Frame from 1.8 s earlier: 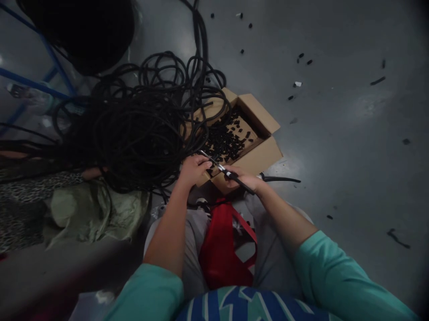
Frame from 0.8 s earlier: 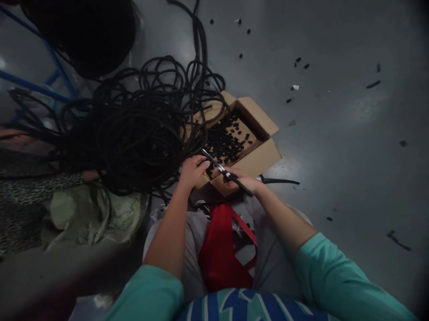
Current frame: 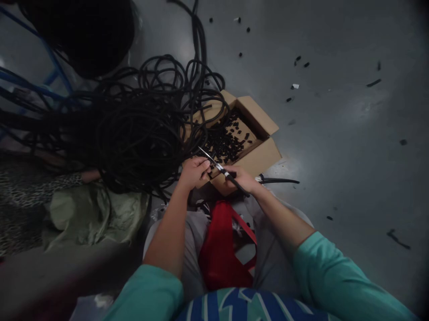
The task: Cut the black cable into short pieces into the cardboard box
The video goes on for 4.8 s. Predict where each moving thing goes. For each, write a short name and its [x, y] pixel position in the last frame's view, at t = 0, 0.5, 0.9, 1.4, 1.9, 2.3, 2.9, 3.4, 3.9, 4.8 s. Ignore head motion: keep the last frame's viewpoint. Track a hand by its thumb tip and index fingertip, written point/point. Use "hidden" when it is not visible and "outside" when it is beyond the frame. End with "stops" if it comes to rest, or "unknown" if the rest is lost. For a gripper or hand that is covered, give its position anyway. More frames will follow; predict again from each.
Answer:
black cable: [209, 169] [209, 167] [208, 169] [201, 185] [200, 184] [201, 178] [203, 178] [202, 176] [204, 163] [206, 167]
left hand: [211, 162]/[209, 170] [212, 166]/[212, 166] [211, 160]/[210, 169] [214, 158]/[210, 166] [214, 159]/[209, 166] [209, 158]/[209, 161] [215, 164]/[210, 164] [212, 162]/[209, 164] [212, 164]/[210, 161] [209, 162]/[211, 165]
right hand: [226, 184]/[216, 176] [228, 186]/[218, 175] [228, 183]/[219, 176] [227, 185]/[218, 175] [229, 183]/[219, 176] [233, 180]/[222, 169] [229, 186]/[217, 171] [227, 184]/[216, 174] [226, 184]/[218, 177] [227, 185]/[218, 177]

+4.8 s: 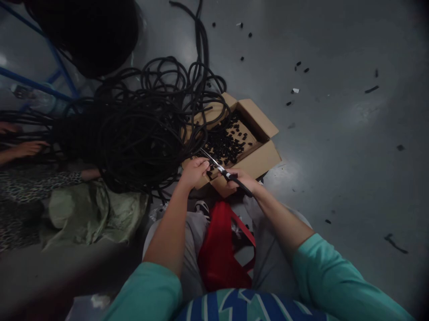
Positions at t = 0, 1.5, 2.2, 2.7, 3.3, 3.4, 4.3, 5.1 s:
black cable: [207, 168] hidden [207, 170] [208, 170] [204, 168] [204, 168] [208, 165] [201, 162]
right hand: [227, 186]/[219, 178] [225, 187]/[216, 177] [224, 187]/[215, 176] [224, 187]/[214, 176] [222, 186]/[216, 178] [222, 185]/[216, 178] [222, 184]/[215, 174] [223, 182]/[217, 169]

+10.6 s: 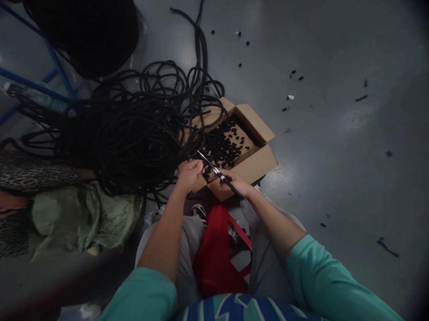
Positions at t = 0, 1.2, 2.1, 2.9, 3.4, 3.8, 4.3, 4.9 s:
black cable: [202, 169] [202, 166] [201, 166] [198, 166] [197, 165] [192, 177] [196, 174] [196, 174]
left hand: [205, 163]/[206, 169] [206, 168]/[209, 164] [208, 170]/[208, 166] [202, 168]/[201, 164] [200, 168]/[200, 164] [199, 163]/[198, 155] [204, 163]/[200, 161] [205, 166]/[201, 164]

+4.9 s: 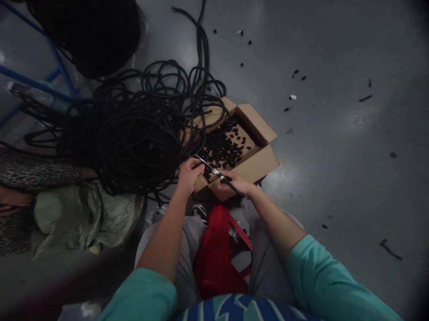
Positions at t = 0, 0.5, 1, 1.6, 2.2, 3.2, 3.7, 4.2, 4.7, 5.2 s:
black cable: [197, 175] [198, 176] [196, 178] [199, 168] [200, 168] [195, 184] [194, 184] [193, 181] [193, 177] [195, 177]
left hand: [206, 167]/[202, 164] [208, 168]/[205, 165] [205, 166]/[204, 163] [208, 167]/[205, 166] [205, 166]/[206, 163] [208, 164]/[206, 170] [204, 162]/[202, 167] [204, 162]/[201, 164] [199, 160]/[195, 159] [204, 163]/[199, 162]

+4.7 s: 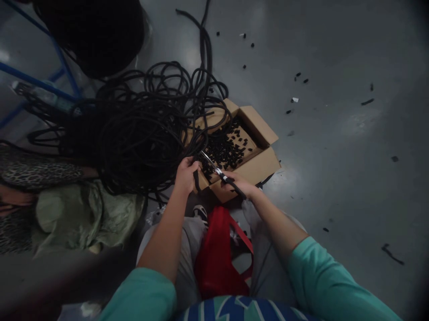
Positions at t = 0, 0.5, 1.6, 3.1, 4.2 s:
left hand: [201, 161]/[197, 160] [207, 164]/[201, 163] [209, 166]/[208, 165] [205, 161]/[203, 162] [210, 167]/[207, 166]

